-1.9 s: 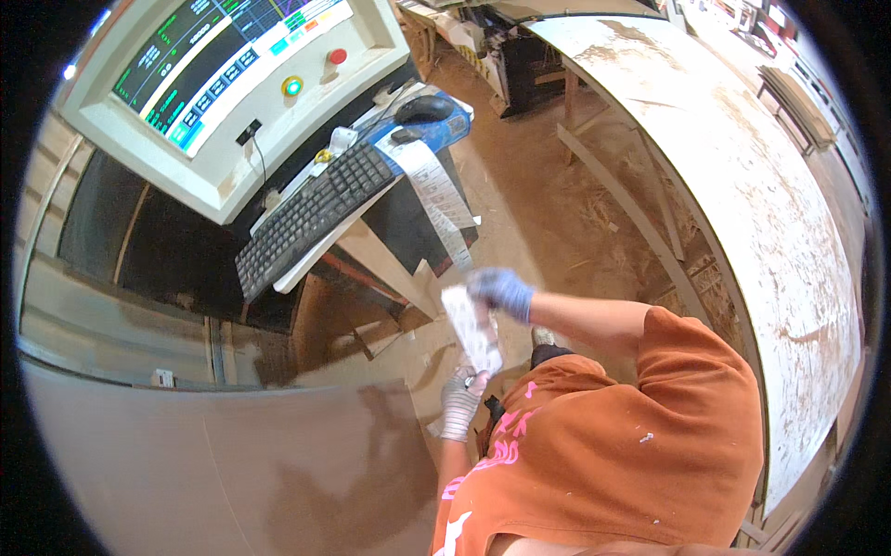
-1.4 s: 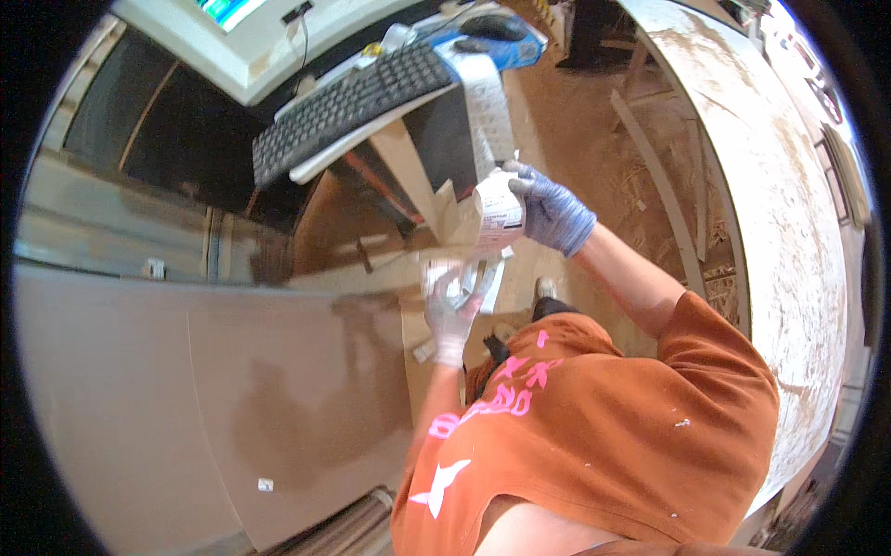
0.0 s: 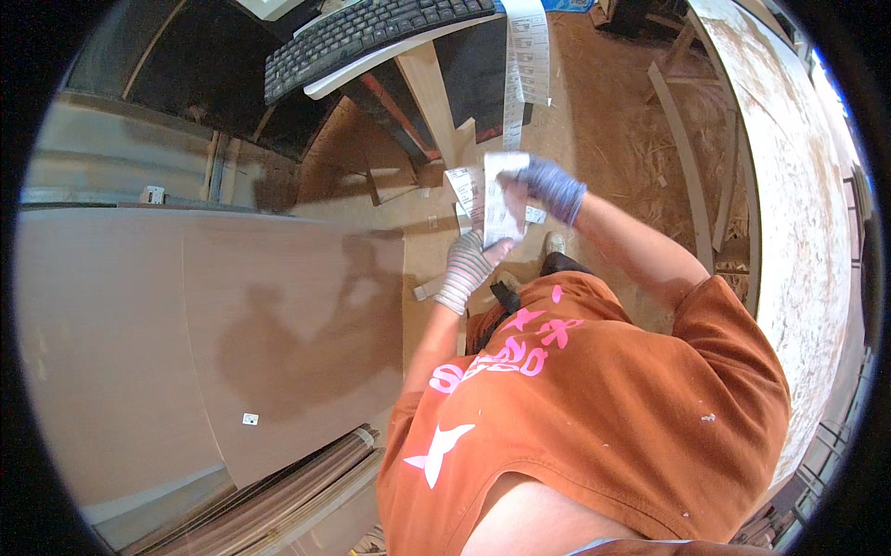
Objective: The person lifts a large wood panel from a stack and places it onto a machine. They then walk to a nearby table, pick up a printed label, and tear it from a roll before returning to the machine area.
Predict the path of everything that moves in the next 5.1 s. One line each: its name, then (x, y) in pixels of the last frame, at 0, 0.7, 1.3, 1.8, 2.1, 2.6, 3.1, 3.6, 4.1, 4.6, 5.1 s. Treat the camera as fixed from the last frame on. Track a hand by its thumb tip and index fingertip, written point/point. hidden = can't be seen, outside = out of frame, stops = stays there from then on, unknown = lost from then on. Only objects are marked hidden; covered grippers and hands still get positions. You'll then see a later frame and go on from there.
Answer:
white printed label strip: (501, 199) (482, 204) (520, 158) (539, 129) (497, 151) (511, 182) (488, 203) (520, 154) (491, 201) (513, 168) (486, 203)
left hand: (508, 245)/(503, 236) (503, 243)/(502, 238) (477, 235)/(455, 219) (516, 251)/(507, 239) (495, 231)/(495, 221) (506, 256)/(505, 246) (490, 231)/(492, 223) (503, 250)/(502, 243) (498, 234)/(497, 226) (502, 249)/(502, 241) (495, 234)/(494, 220)
right hand: (503, 171)/(497, 168) (492, 212)/(487, 206) (558, 90)/(539, 92) (599, 28)/(561, 21) (540, 143)/(518, 165) (526, 115)/(522, 122) (493, 207)/(490, 203) (562, 63)/(529, 68) (502, 165)/(489, 179) (535, 90)/(516, 98) (493, 183)/(484, 176)

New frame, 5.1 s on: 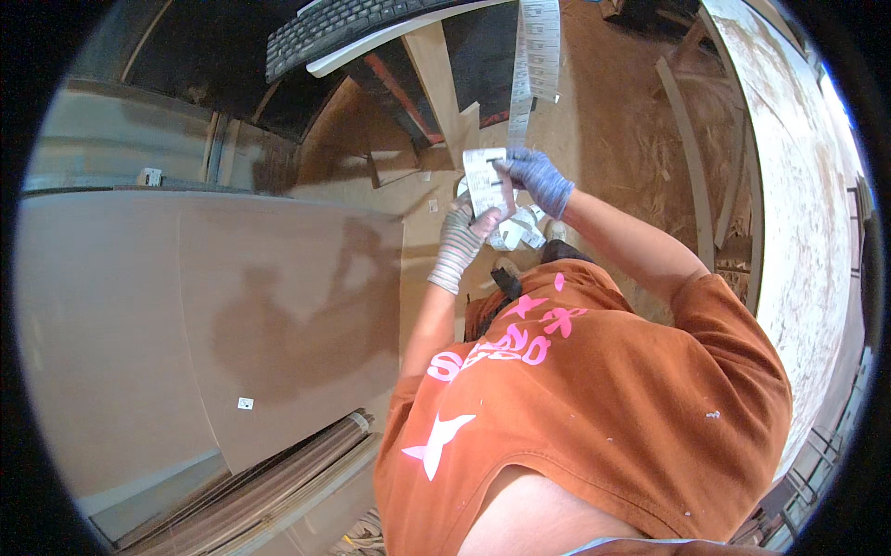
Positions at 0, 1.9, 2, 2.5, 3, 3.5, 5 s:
white printed label strip: (487, 183) (488, 182) (489, 180) (492, 187) (474, 204) (479, 211) (472, 206)
left hand: (496, 215)/(495, 202) (502, 228)/(502, 217) (502, 230)/(502, 219) (498, 253)/(491, 234) (424, 195)/(443, 185) (453, 208)/(443, 186) (437, 211)/(431, 193)
right hand: (495, 163)/(486, 156) (504, 178)/(484, 151) (504, 176)/(483, 149) (505, 144)/(484, 126) (498, 245)/(487, 227) (499, 260)/(479, 235) (494, 223)/(487, 187)

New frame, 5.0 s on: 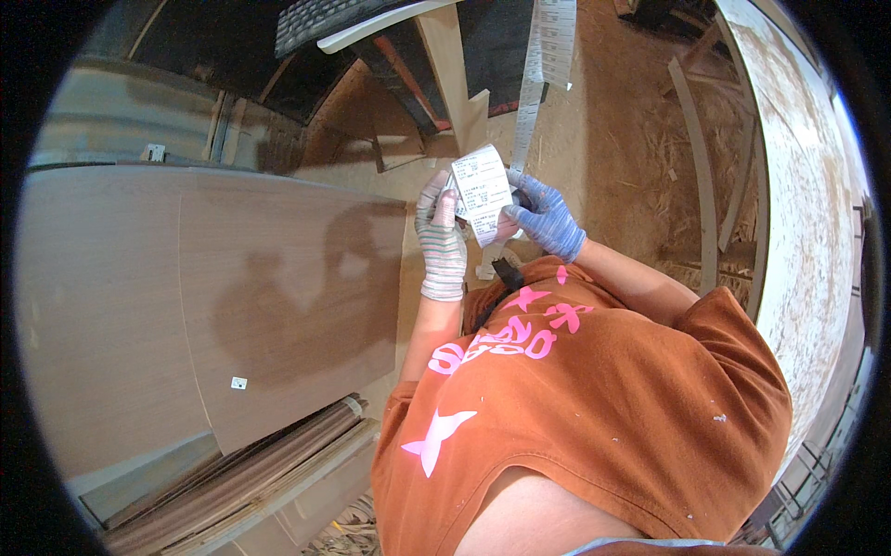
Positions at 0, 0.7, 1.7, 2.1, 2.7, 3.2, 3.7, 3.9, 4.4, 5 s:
white printed label strip: (483, 192) (482, 198) (491, 190) (494, 199) (492, 217) (491, 188) (492, 167) (493, 162) (492, 158) (502, 157)
left hand: (448, 195)/(442, 176) (438, 203)/(434, 182) (482, 212)/(482, 194) (477, 215)/(484, 193) (479, 195)/(492, 184) (477, 119)/(491, 115) (467, 79)/(481, 81) (467, 71)/(479, 74) (457, 64)/(473, 63) (460, 68)/(469, 58)
right hand: (505, 209)/(499, 174) (502, 205)/(494, 164) (511, 209)/(510, 163) (504, 218)/(518, 178) (498, 254)/(510, 215) (502, 262)/(510, 227) (511, 263)/(514, 225) (510, 265)/(512, 228) (513, 267)/(515, 230) (526, 271)/(527, 238)

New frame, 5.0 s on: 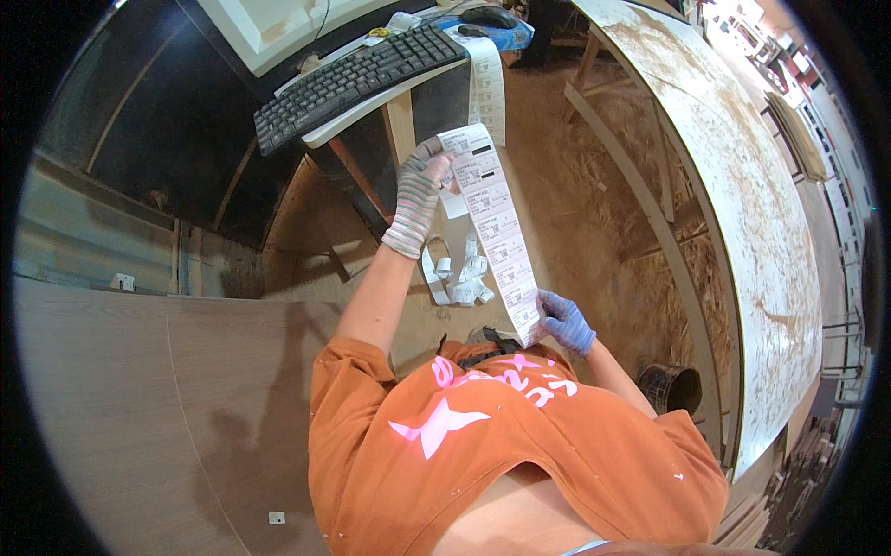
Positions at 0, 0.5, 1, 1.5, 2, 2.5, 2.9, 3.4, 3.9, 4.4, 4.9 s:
white printed label strip: (498, 229) (501, 232) (502, 234) (501, 234) (501, 235) (502, 232) (500, 231) (465, 237) (525, 291) (657, 359) (678, 392)
left hand: (449, 156)/(450, 145) (451, 161)/(454, 145) (453, 169)/(454, 148) (451, 170)/(455, 150) (452, 168)/(455, 148) (449, 173)/(452, 148) (449, 172)/(453, 147) (406, 186)/(410, 167) (449, 229)/(450, 208) (609, 329)/(615, 306) (655, 382)/(661, 372)
right hand: (543, 322)/(531, 294) (549, 324)/(534, 296) (550, 326)/(537, 296) (551, 326)/(536, 297) (552, 326)/(537, 297) (552, 326)/(538, 298) (552, 323)/(537, 297) (513, 312)/(508, 290) (537, 309)/(536, 289) (665, 389)/(674, 365) (683, 407)/(694, 391)

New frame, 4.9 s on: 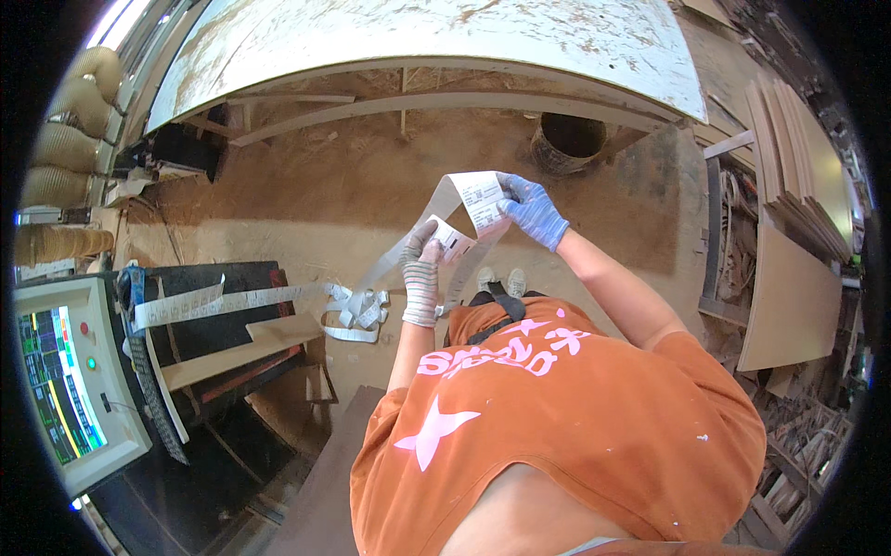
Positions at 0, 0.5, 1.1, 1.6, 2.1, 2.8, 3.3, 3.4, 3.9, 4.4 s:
white printed label strip: (473, 206) (459, 212) (621, 120) (688, 143) (702, 110) (681, 45) outside outside outside outside
left hand: (435, 243)/(434, 224) (441, 209)/(437, 188) (700, 153)/(698, 138) (742, 135)/(742, 112) (759, 91)/(751, 64) (727, 29)/(729, 24) outside outside outside outside
right hand: (498, 206)/(488, 177) (506, 210)/(497, 185) (690, 227)/(686, 212) (729, 209)/(726, 199) (762, 101)/(753, 95) (726, 15)/(719, 10) outside outside outside outside

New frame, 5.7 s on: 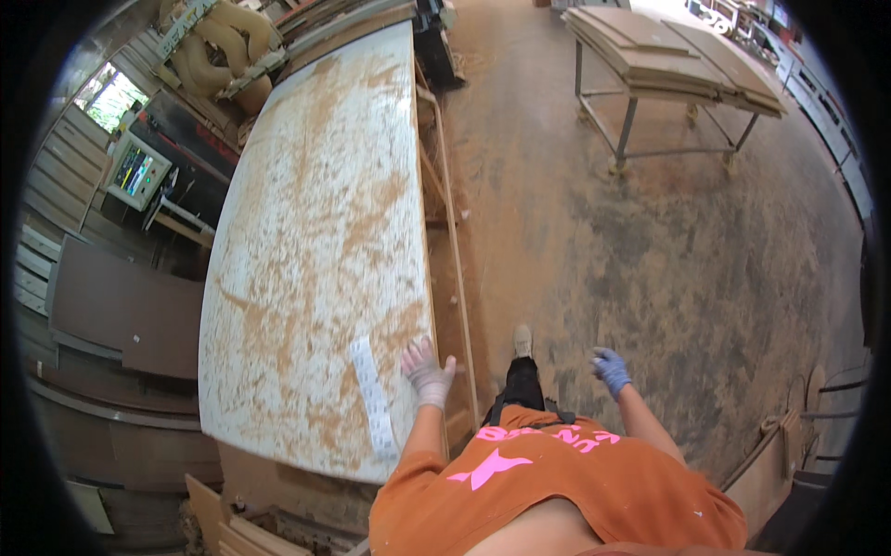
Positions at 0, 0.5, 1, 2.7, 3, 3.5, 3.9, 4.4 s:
left hand: (451, 360)/(424, 338) (465, 246)/(446, 222) (506, 167)/(489, 163) (490, 58)/(488, 65) (480, 34)/(477, 38) (500, 15)/(498, 20) (489, 9)/(486, 13) outside
right hand: (592, 361)/(592, 351) (614, 303)/(617, 299) (627, 202)/(629, 203) (531, 36)/(532, 40) (550, 40)/(551, 43) (551, 18)/(551, 20) (525, 12)/(526, 14) (509, 2)/(508, 4)

